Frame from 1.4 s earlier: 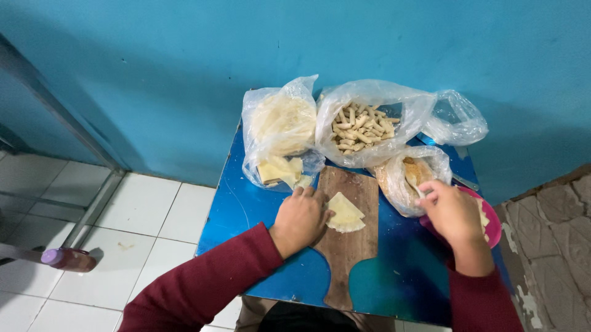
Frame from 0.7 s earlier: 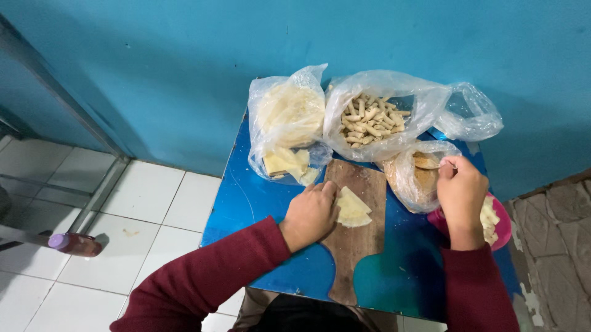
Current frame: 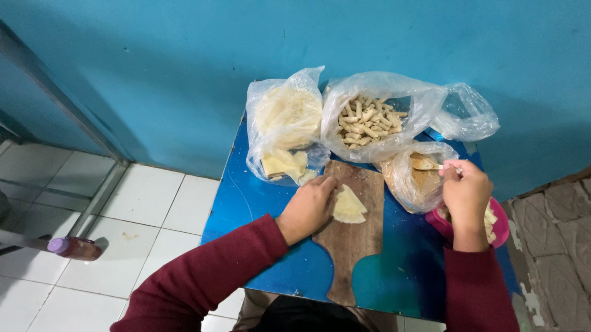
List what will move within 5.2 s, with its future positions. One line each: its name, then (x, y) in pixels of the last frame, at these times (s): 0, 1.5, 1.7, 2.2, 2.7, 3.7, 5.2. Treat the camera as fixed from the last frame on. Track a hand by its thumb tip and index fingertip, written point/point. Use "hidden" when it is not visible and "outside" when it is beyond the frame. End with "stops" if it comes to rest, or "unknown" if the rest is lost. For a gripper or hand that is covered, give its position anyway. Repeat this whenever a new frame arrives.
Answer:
small white plastic spoon: (434, 167) (371, 207) (370, 207) (367, 208) (409, 193) (419, 180) (419, 180)
left hand: (333, 198)/(336, 187) (330, 206)/(320, 196) (329, 203)/(321, 197) (329, 200)/(330, 189) (333, 200)/(336, 188) (342, 208)/(347, 197) (341, 210)/(338, 205)
right hand: (448, 164)/(447, 163) (393, 210)/(391, 202) (392, 212)/(390, 204) (385, 221)/(381, 213) (430, 207)/(428, 201) (358, 212)/(365, 209) (353, 211)/(356, 203)

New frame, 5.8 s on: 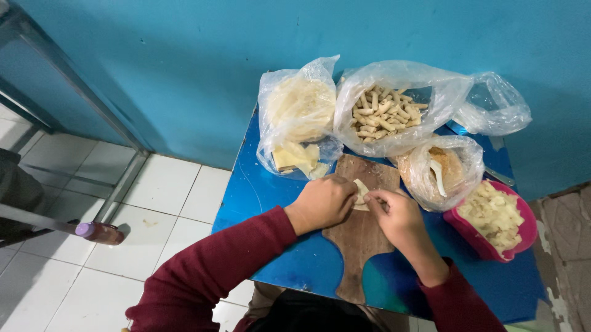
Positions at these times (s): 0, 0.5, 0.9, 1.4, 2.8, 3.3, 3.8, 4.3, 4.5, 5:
triangular pastry wrapper: (360, 194) (360, 192) (361, 191) (359, 193) (359, 193) (359, 193) (356, 188) (383, 180) (385, 185) (374, 198)
left hand: (354, 198)/(351, 195) (355, 195)/(350, 193) (354, 195)/(352, 193) (352, 198)/(351, 196) (351, 202)/(350, 195) (353, 191)/(349, 192) (350, 198)/(342, 186) (349, 195)/(345, 190) (352, 189)/(349, 185) (366, 196)/(370, 187)
right hand: (366, 200)/(368, 196) (362, 201)/(367, 198) (365, 198)/(363, 193) (363, 200)/(363, 195) (361, 199)/(357, 196) (365, 199)/(362, 191) (364, 201)/(360, 187) (388, 181)/(376, 180) (395, 185)/(379, 185) (380, 194)/(369, 202)

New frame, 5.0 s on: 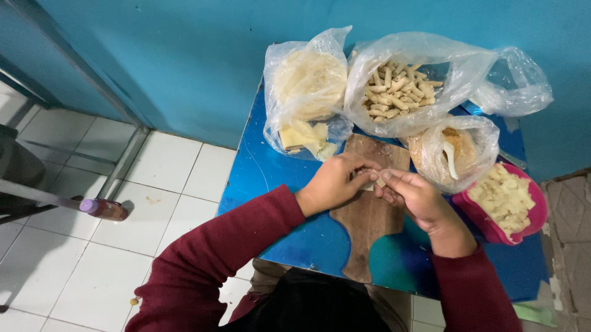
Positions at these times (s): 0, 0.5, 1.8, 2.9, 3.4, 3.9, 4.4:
small white plastic spoon: (450, 159) (450, 159) (450, 159) (444, 156) (458, 140) (463, 133) (462, 138)
triangular pastry wrapper: (368, 186) (368, 186) (368, 186) (391, 179) (373, 189) stops
left hand: (373, 177)/(378, 168) (371, 176)/(372, 169) (401, 106)/(403, 84) (383, 169)/(384, 138) (360, 184)/(372, 154) (355, 187)/(361, 166) (352, 185)/(360, 166)
right hand: (387, 175)/(375, 184) (373, 185)/(369, 177) (405, 213)/(410, 185) (440, 171)/(448, 163) (461, 138)/(465, 135) (459, 129)/(463, 125) (464, 137)/(460, 134)

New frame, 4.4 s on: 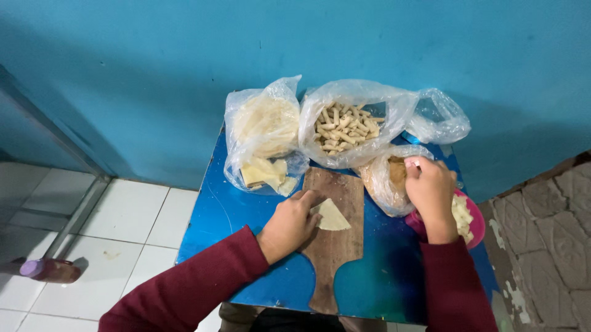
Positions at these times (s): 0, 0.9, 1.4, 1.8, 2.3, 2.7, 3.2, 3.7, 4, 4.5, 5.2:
small white plastic spoon: (409, 165) (414, 171) (420, 169) (384, 187) (350, 207) (350, 206) (423, 176) (415, 182) stops
right hand: (410, 164)/(407, 162) (425, 167)/(421, 164) (434, 164)/(430, 163) (405, 182)/(399, 179) (364, 204)/(358, 200) (364, 203)/(359, 200) (441, 178)/(437, 174) (453, 224)/(461, 210) (434, 252)/(441, 234) (423, 246)/(429, 233) (358, 210)/(331, 193)

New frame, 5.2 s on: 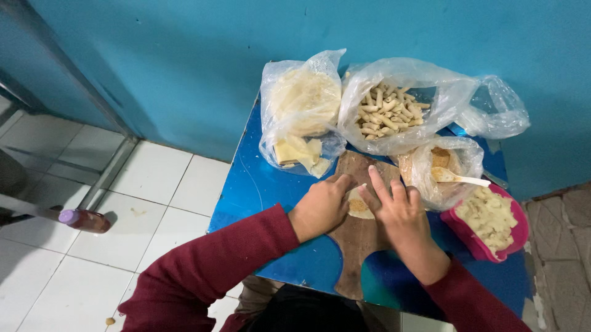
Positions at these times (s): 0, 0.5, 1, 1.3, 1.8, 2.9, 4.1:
right hand: (386, 199)/(360, 179) (409, 204)/(382, 191) (401, 234)/(376, 211) (407, 232)/(380, 212) (406, 231)/(385, 217) (370, 192)/(357, 184) (404, 210)/(390, 199)

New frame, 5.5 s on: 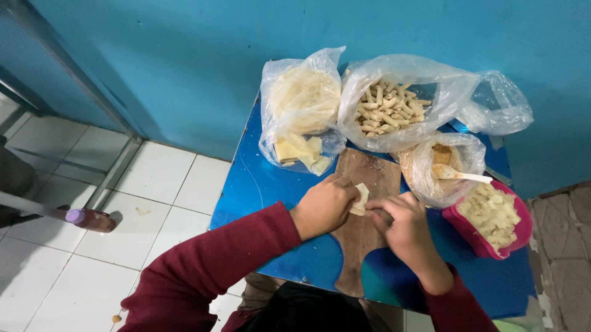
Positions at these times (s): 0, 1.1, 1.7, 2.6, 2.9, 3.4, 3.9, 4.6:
triangular pastry wrapper: (359, 200) (360, 195) (359, 197) (359, 195) (360, 190) (361, 180) hidden hidden
left hand: (351, 205)/(356, 199) (353, 199)/(356, 193) (349, 198)/(348, 197) (349, 197)/(351, 190) (349, 195)/(350, 190) (341, 181)/(336, 177) (305, 143)/(316, 132) (315, 152)/(321, 145)
right hand: (367, 213)/(369, 204) (365, 202)/(363, 198) (360, 203)/(362, 200) (367, 200)/(361, 193) (366, 194)/(362, 187) (370, 186)/(366, 176) (456, 122)/(454, 105) (372, 169)/(373, 151)

